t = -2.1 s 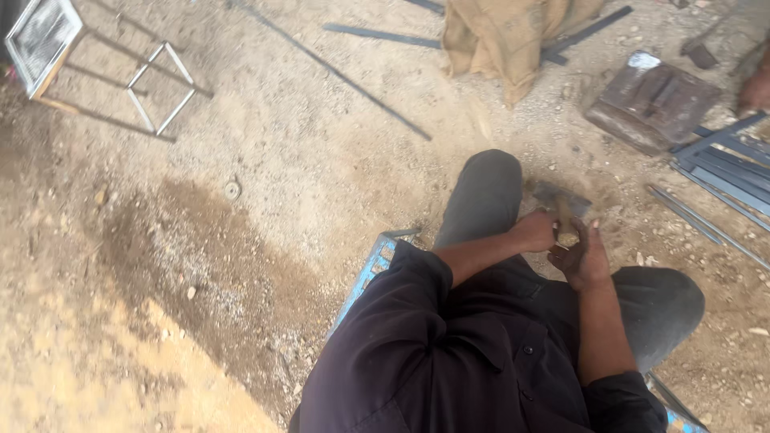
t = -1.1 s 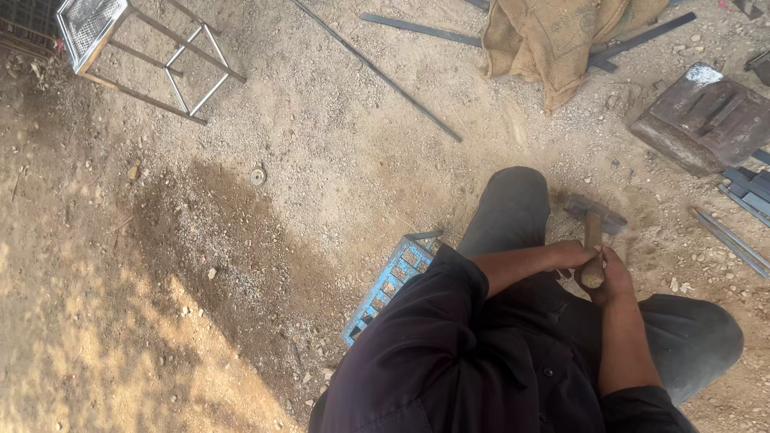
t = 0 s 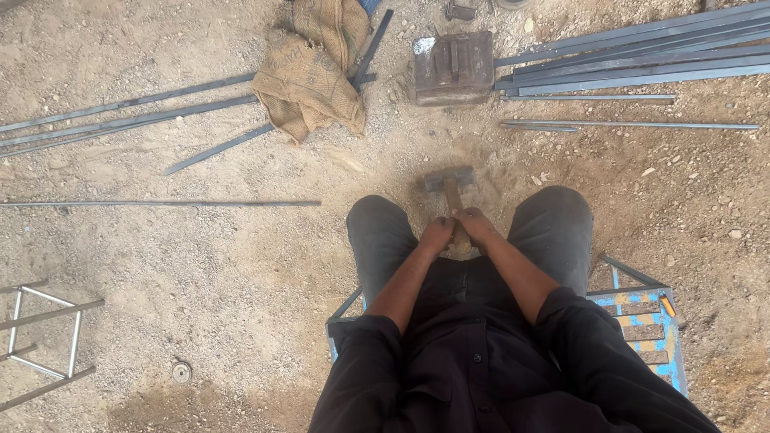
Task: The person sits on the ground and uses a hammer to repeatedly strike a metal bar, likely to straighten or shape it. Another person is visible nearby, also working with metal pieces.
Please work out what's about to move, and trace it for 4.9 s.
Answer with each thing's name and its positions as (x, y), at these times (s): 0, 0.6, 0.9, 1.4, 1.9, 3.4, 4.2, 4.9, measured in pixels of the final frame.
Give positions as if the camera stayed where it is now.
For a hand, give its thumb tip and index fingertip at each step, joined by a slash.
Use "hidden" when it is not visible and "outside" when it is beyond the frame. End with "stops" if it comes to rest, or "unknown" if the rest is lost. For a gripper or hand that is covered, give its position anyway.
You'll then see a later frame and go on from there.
left hand: (451, 217)/(452, 224) (452, 217)/(452, 224) (452, 217)/(454, 225) (452, 218)/(453, 225) (452, 217)/(453, 224) (409, 214)/(395, 203) (401, 210)/(384, 193) (403, 183)/(394, 167)
right hand: (456, 211)/(460, 215) (454, 211)/(455, 218) (454, 210)/(457, 216) (454, 211)/(457, 218) (454, 211)/(462, 214) (525, 196)/(539, 181) (535, 203)/(545, 192) (562, 208)/(573, 200)

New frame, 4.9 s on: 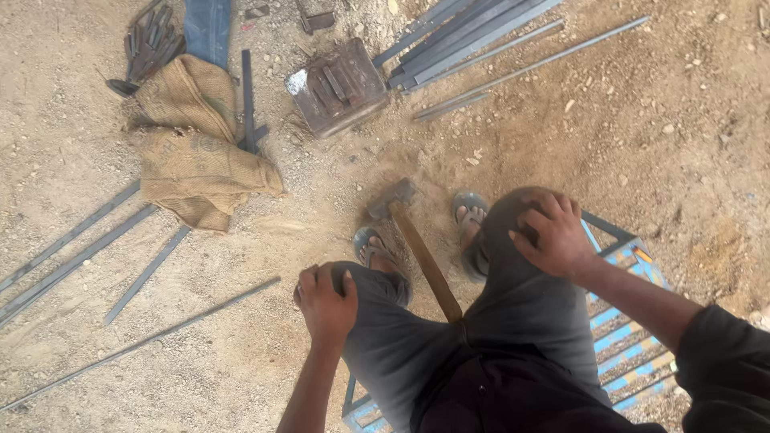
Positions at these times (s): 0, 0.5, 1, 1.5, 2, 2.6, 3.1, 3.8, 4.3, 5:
left hand: (347, 276)/(330, 263) (343, 249)/(334, 245) (367, 303)/(348, 289) (214, 248)/(199, 268) outside outside outside outside outside outside
right hand: (513, 234)/(520, 222) (492, 208)/(497, 199) (480, 298)/(473, 274) (564, 179)/(572, 172) outside outside outside outside outside outside

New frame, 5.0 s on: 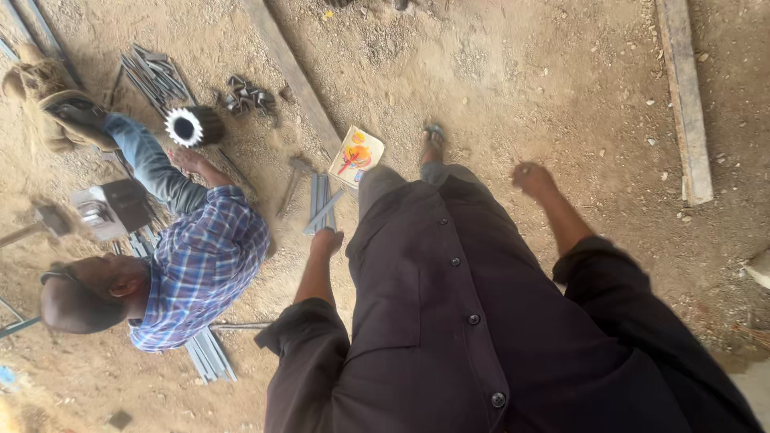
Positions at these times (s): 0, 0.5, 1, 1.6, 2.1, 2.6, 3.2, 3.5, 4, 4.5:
small wooden-handled hammer: outside outside outside outside (422, 3) outside outside outside outside (347, 110)
low dark metal stool: hidden hidden hidden hidden hidden outside (283, 116) (398, 189) (529, 174) (521, 226)
left hand: (343, 224)/(332, 224) (335, 159)/(329, 164) (280, 36)/(280, 44) (301, 4)/(303, 17) unknown
right hand: (510, 169)/(514, 168) (470, 59)/(476, 53) outside outside (430, 9)/(438, 0) outside outside outside outside (368, 94)/(370, 74)

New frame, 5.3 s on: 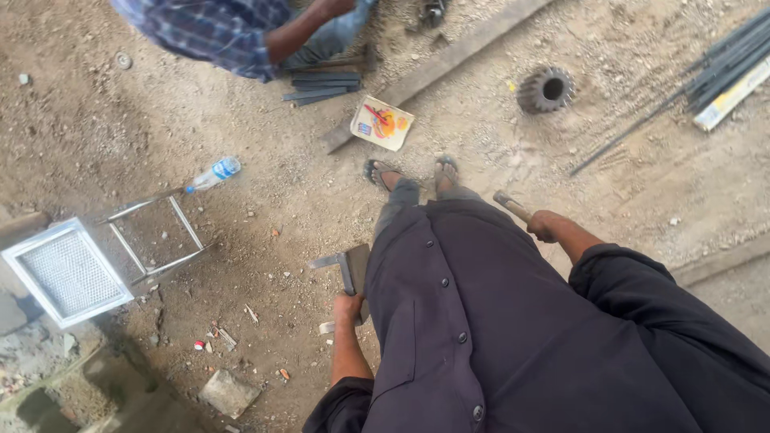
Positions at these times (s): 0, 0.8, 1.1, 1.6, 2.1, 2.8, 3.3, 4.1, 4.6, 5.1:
small wooden-handled hammer: (517, 210) (543, 219) (540, 200) (545, 185) (479, 186) hidden hidden hidden hidden hidden
low dark metal stool: (351, 274) (391, 316) (377, 290) (368, 283) hidden hidden hidden hidden hidden hidden
left hand: (365, 292)/(349, 293) (375, 335)/(355, 325) (396, 308)/(387, 304) (381, 296)/(372, 291) (329, 282)/(325, 277) (199, 272)/(203, 271) (48, 220)/(63, 220) outside outside outside
right hand: (523, 229)/(529, 233) (558, 235)/(570, 247) (563, 221)/(566, 223) (547, 205)/(559, 206) (444, 196)/(446, 186) (243, 182)/(255, 170) outside/(12, 51) outside outside outside

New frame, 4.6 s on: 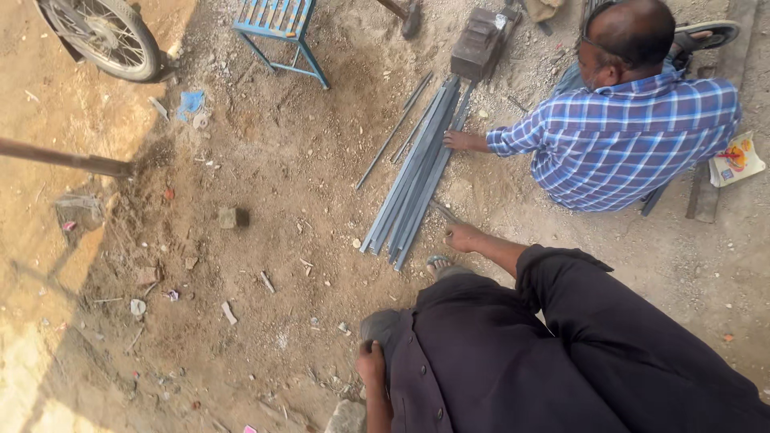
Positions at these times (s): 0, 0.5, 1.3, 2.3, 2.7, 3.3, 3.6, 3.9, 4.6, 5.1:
bundle of flat steel bars: (417, 172) (417, 172) (417, 172) (417, 172) (384, 228) (386, 199) (372, 194) (368, 209) stops
left hand: (379, 334)/(373, 333) (271, 284)/(269, 281) (317, 260)/(315, 254) (362, 253)/(362, 253) (366, 245)/(367, 247) (362, 234)/(365, 238) (365, 236)/(359, 241) (356, 230)/(348, 233) (352, 224)/(344, 228) (351, 221)/(343, 225)
right hand: (441, 240)/(444, 233) (434, 302)/(437, 301) (428, 291)/(437, 290) (387, 241)/(406, 240) (397, 231)/(403, 228) (372, 232)/(375, 231) (379, 229)/(382, 231) (370, 227)/(385, 228) (369, 224)/(383, 228) (369, 231)/(387, 234)

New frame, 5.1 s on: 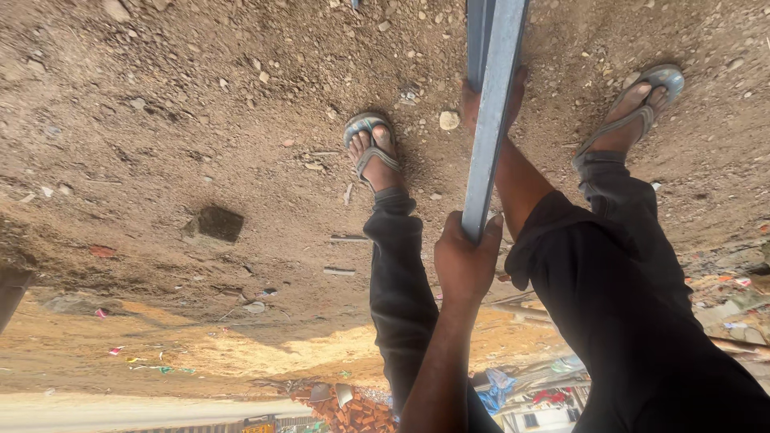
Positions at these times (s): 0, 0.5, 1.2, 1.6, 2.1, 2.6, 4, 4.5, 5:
bundle of flat steel bars: (494, 108) (518, 93) (543, 108) (591, 124) (590, 127) outside hidden hidden hidden
left hand: (501, 218)/(481, 231) (505, 219)/(483, 234) (527, 220)/(504, 235) (563, 222)/(546, 224) (586, 220)/(556, 230) (619, 192)/(574, 165) outside outside outside
right hand: (468, 86)/(528, 69) (486, 87)/(515, 62) (495, 76)/(504, 63) (516, 143)/(517, 135) (593, 208)/(538, 194) (577, 249)/(561, 219) outside outside outside

